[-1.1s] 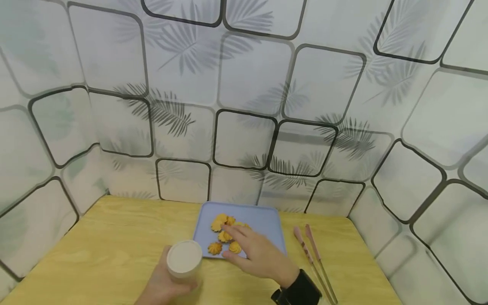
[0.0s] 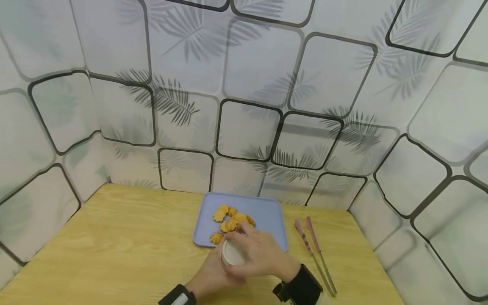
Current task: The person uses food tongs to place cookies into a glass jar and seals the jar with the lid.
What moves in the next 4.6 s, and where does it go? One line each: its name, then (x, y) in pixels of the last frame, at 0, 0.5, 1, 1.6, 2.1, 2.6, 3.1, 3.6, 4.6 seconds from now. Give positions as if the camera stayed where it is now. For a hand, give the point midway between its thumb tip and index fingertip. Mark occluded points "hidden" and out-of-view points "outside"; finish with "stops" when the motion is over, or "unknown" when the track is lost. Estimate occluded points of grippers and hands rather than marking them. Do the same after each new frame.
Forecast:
round white jar lid: (236, 252) (235, 249) (234, 252) (257, 239) (273, 275) stops
pink-tipped metal tongs: (315, 252) (315, 252) (315, 252) (315, 252) (315, 252) (312, 245) (312, 244) (284, 239) (287, 241)
right hand: (226, 252) (228, 251) (227, 262) (247, 235) (265, 273) (302, 252) (310, 248) (285, 241) (288, 249)

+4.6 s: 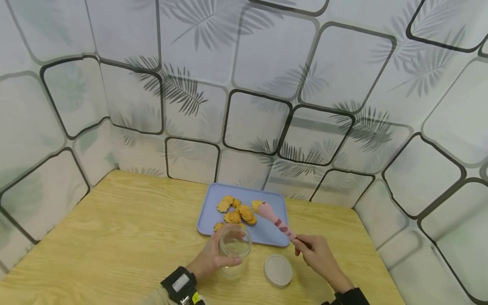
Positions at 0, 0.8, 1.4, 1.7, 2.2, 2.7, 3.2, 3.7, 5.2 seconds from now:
pink-tipped metal tongs: (292, 236) (282, 260) (283, 259) (281, 259) (277, 234) (256, 215) (251, 219) (256, 220) (275, 257)
golden flower-shaped cookie: (257, 206) (238, 233) (239, 233) hidden hidden hidden hidden hidden hidden
golden flower-shaped cookie: (223, 207) (223, 207) (223, 207) (223, 207) (223, 207) (223, 207) (220, 209) (221, 205) (233, 244)
right hand: (292, 243) (287, 268) (287, 266) (286, 268) (273, 234) (256, 219) (251, 223) (255, 224) (281, 263)

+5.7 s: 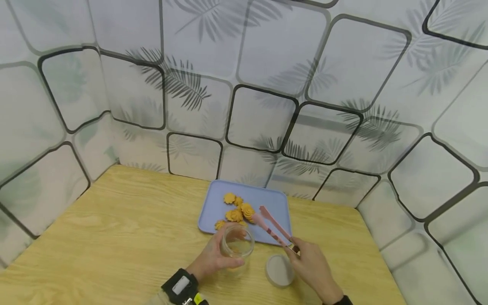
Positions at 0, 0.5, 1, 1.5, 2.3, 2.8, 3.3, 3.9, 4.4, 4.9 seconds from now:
pink-tipped metal tongs: (286, 241) (275, 235) (280, 241) (284, 248) (277, 263) (277, 263) (281, 260) (283, 239) (283, 241) (286, 245)
golden flower-shaped cookie: (249, 214) (249, 214) (250, 215) (252, 215) (238, 234) (237, 236) (234, 248) hidden hidden hidden
right hand: (285, 243) (277, 237) (278, 244) (282, 252) (282, 267) (282, 267) (284, 262) (281, 241) (280, 247) (285, 245)

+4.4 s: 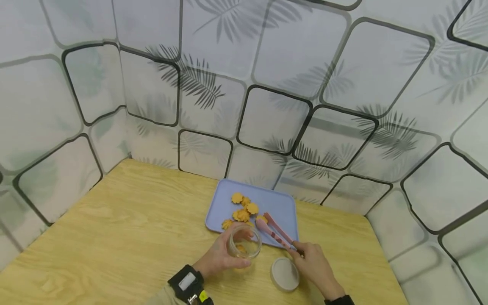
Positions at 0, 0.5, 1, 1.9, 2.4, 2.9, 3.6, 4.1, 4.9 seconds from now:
pink-tipped metal tongs: (290, 244) (293, 248) (294, 254) (285, 266) (295, 249) (283, 233) (285, 237) (290, 243) (288, 262)
golden flower-shaped cookie: (262, 221) (261, 221) (259, 219) (246, 236) hidden hidden hidden hidden hidden
golden flower-shaped cookie: (252, 208) (252, 208) (252, 208) (252, 208) (252, 208) (252, 208) (255, 210) (254, 209) (245, 231)
right hand: (287, 250) (293, 249) (297, 257) (289, 270) (296, 253) (283, 237) (286, 240) (289, 245) (293, 266)

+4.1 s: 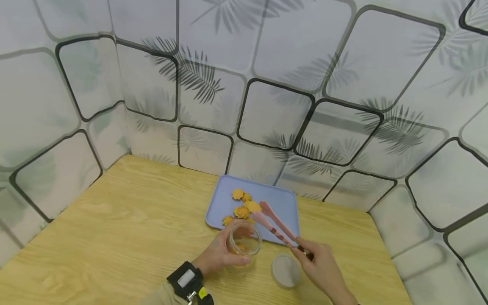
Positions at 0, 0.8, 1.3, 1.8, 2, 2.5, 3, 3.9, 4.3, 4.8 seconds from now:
pink-tipped metal tongs: (291, 241) (288, 261) (290, 263) (290, 264) (295, 253) (278, 235) (274, 233) (280, 234) (287, 245) (290, 265)
golden flower-shaped cookie: (254, 207) (244, 230) (245, 232) (242, 246) (242, 246) hidden hidden hidden hidden hidden
golden flower-shaped cookie: (243, 213) (243, 213) (243, 213) (243, 213) (243, 213) (243, 213) (243, 210) (247, 205) (249, 212) (248, 234)
right hand: (290, 243) (294, 265) (296, 268) (296, 268) (296, 257) (278, 241) (275, 239) (281, 237) (290, 252) (295, 271)

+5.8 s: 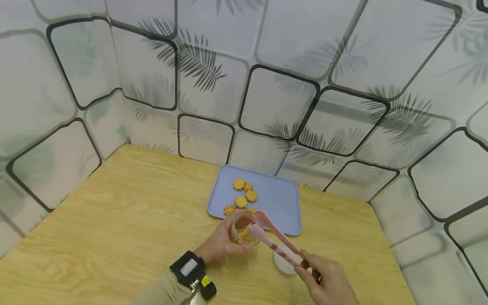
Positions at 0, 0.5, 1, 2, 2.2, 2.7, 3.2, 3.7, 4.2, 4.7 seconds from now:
pink-tipped metal tongs: (291, 253) (297, 245) (283, 236) (279, 234) (276, 233) (280, 231) (271, 229) (280, 229) (276, 231) (284, 234)
right hand: (296, 258) (297, 247) (283, 242) (280, 240) (277, 239) (282, 239) (271, 238) (279, 235) (277, 237) (284, 242)

